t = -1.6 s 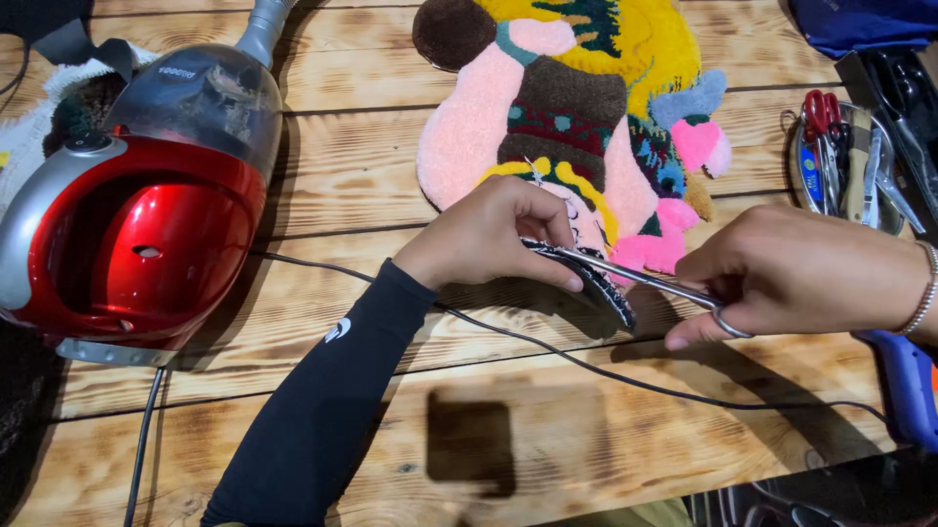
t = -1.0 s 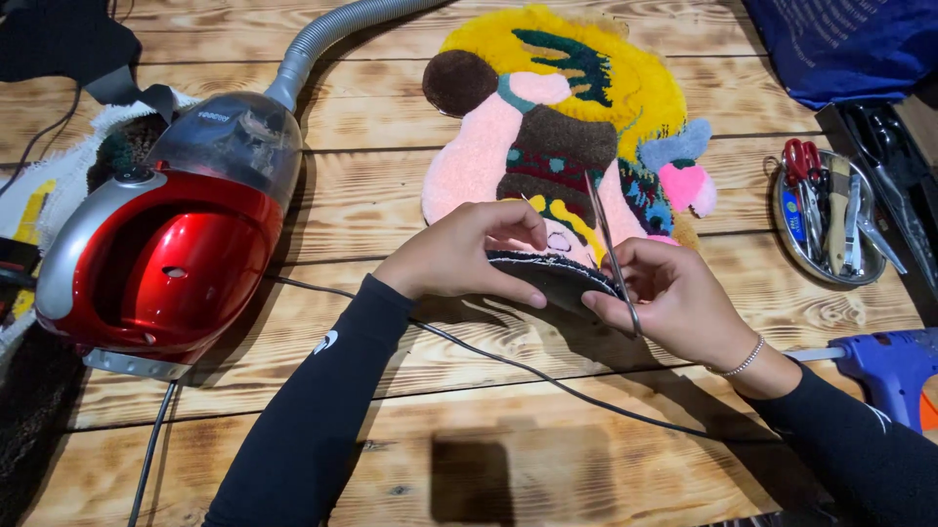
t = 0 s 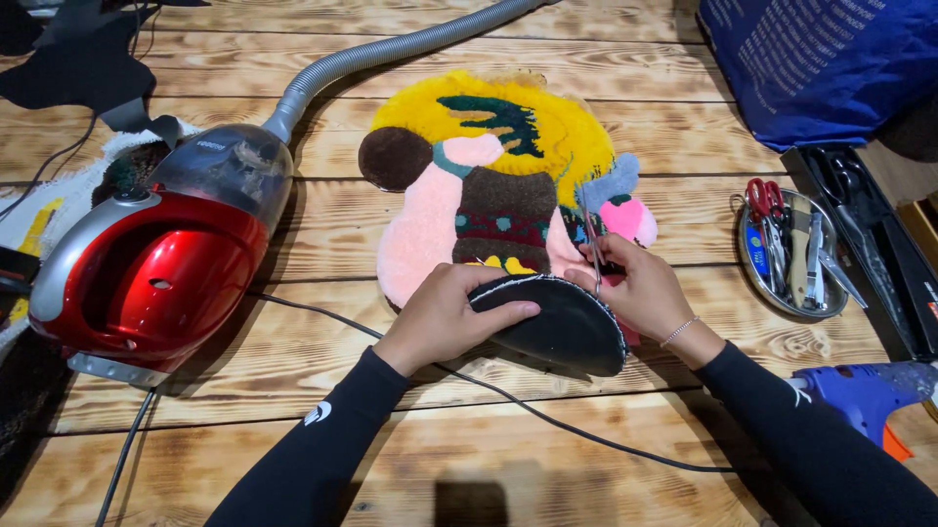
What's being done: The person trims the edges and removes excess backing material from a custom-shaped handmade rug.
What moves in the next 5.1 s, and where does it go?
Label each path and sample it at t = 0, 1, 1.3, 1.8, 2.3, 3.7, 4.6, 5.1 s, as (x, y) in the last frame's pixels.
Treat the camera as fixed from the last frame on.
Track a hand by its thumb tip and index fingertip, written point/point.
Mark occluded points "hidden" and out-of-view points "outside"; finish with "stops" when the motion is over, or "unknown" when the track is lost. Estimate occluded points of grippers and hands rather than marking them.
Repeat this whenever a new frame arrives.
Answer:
colorful tufted character rug: (507, 209) (488, 191) (490, 180) (489, 179) (485, 182) stops
long silver scissors: (594, 249) (562, 187) (571, 189) (642, 276) (650, 309) (644, 300) stops
left hand: (534, 314)/(521, 296) (541, 285)/(533, 279) (548, 297)/(558, 250) (549, 308)/(561, 276) (548, 309)/(559, 280) (550, 301)/(556, 277) stops
right hand: (569, 277)/(590, 254) (554, 230)/(550, 223) (572, 244)/(607, 251) (667, 324)/(675, 276) (693, 350)/(718, 319) (699, 321)/(695, 303) (708, 315)/(705, 303) (692, 318)/(697, 304)

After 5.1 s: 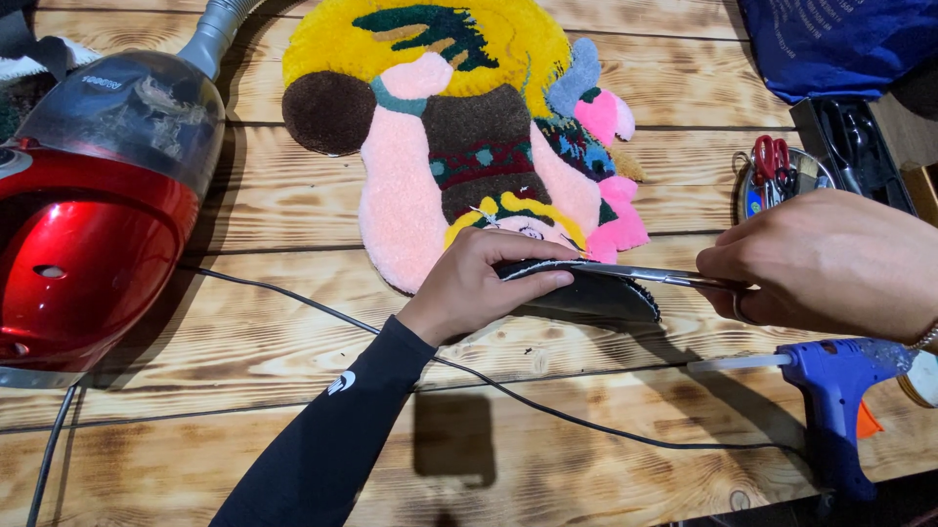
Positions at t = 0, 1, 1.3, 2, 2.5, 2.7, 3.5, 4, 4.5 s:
right hand: (717, 301)/(721, 284) (743, 306)/(742, 291) (745, 316)/(738, 303) (739, 311)/(733, 300) (739, 302)/(736, 288) (735, 302)/(733, 286) (738, 313)/(733, 295) (731, 315)/(724, 296) (722, 293)/(723, 283)

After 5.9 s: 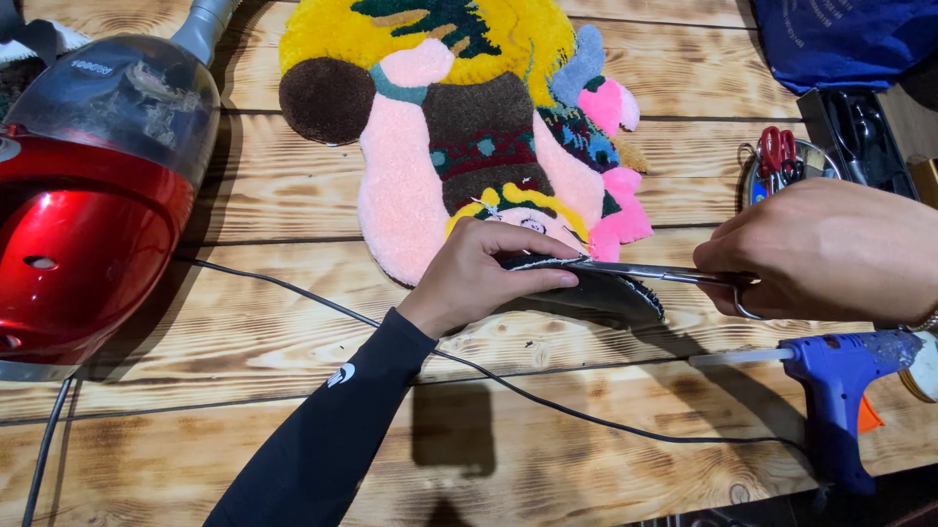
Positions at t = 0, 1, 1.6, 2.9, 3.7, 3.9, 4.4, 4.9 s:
left hand: (568, 285)/(570, 258) (570, 285)/(569, 258) (571, 288)/(574, 258) (571, 287)/(573, 257) (576, 288)/(574, 259) (575, 288)/(577, 259) (575, 291)/(578, 257) (544, 290)/(576, 260)
right hand: (739, 301)/(733, 290) (731, 293)/(724, 274) (730, 294)/(727, 281) (723, 290)/(724, 273) (728, 292)/(729, 274) (728, 291)/(729, 275) (722, 300)/(722, 277) (719, 293)/(724, 275)

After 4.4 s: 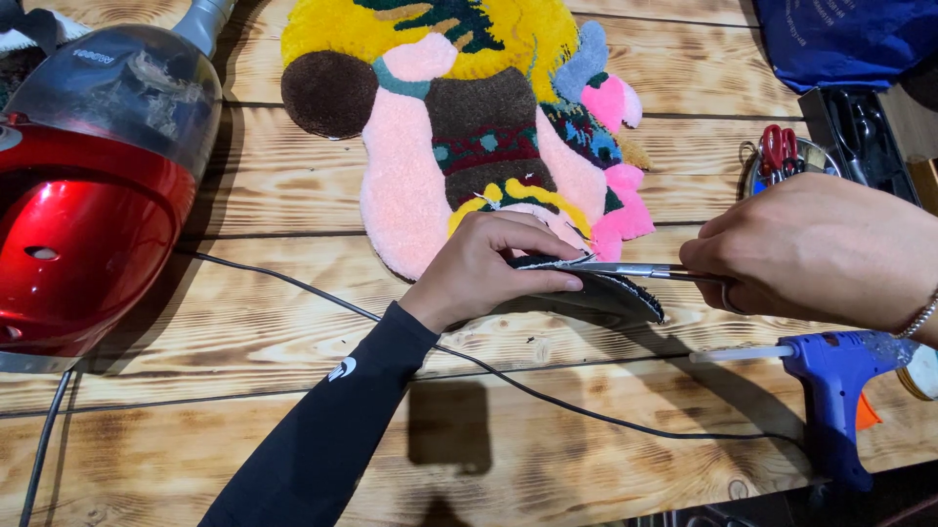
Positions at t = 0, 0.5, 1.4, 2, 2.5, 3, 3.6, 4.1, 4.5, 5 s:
left hand: (573, 290)/(576, 256) (542, 289)/(574, 259) (553, 281)/(569, 250) (553, 284)/(567, 257) (555, 286)/(568, 259) (554, 287)/(567, 261) (559, 288)/(568, 262) (560, 286)/(577, 253) (562, 282)/(574, 228) (567, 283)/(572, 253)
right hand: (719, 300)/(718, 277) (715, 293)/(721, 276) (732, 285)/(737, 267) (735, 293)/(736, 275) (730, 289)/(731, 271) (736, 298)/(747, 290) (726, 290)/(709, 270) (728, 290)/(737, 278) (727, 270)/(728, 259) (732, 274)/(729, 257)

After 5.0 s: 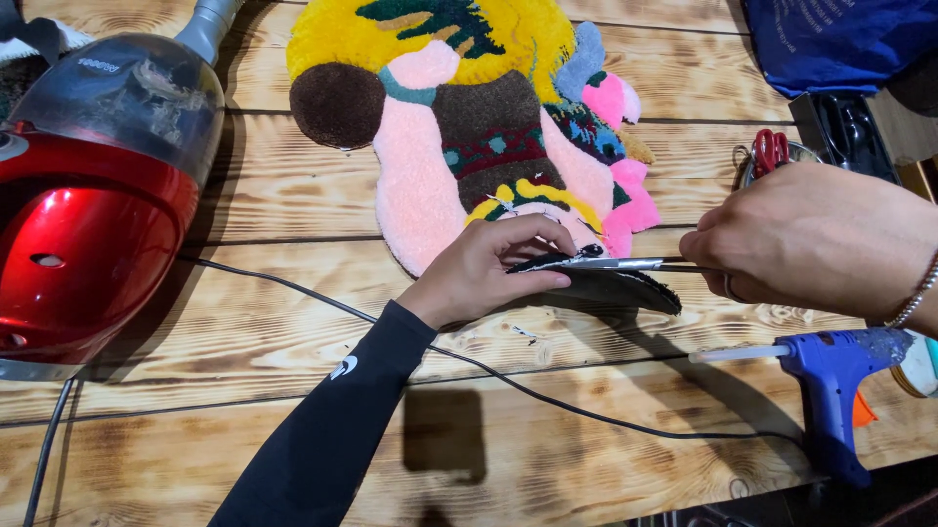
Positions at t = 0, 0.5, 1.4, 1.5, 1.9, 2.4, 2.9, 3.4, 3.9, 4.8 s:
right hand: (724, 277)/(720, 260) (734, 276)/(745, 265) (726, 284)/(730, 275) (719, 284)/(728, 279) (717, 280)/(726, 265) (728, 282)/(741, 280) (728, 292)/(745, 277) (722, 278)/(725, 270) (722, 283)/(725, 270) (727, 285)/(734, 270)

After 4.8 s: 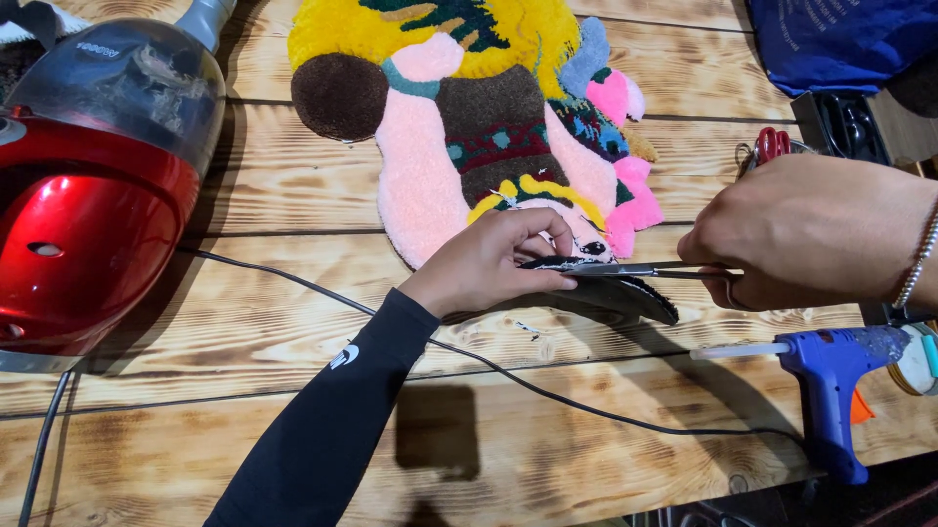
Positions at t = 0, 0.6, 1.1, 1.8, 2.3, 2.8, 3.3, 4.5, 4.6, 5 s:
colorful tufted character rug: (495, 119) (497, 119) (497, 118) (498, 119) (497, 120) (500, 120) (505, 115) (518, 164) stops
long silver scissors: (646, 269) (645, 265) (642, 260) (642, 258) (641, 260) (649, 248) (623, 241) (715, 177) (732, 180) (778, 254)
left hand: (568, 291)/(558, 261) (571, 286)/(562, 256) (571, 286)/(563, 254) (575, 283)/(565, 250) (576, 285)/(564, 247) (577, 279)/(561, 232) (578, 271)/(562, 215) (616, 285)/(664, 211) (617, 286)/(663, 210) (611, 289)/(646, 217)
right hand: (726, 283)/(733, 269) (730, 270)/(743, 264) (727, 266)/(724, 258) (723, 261)/(731, 256) (723, 265)/(733, 261) (717, 271)/(729, 264) (598, 291)/(613, 256) (676, 241)/(671, 220) (698, 240)/(699, 224) (800, 323)/(820, 261)

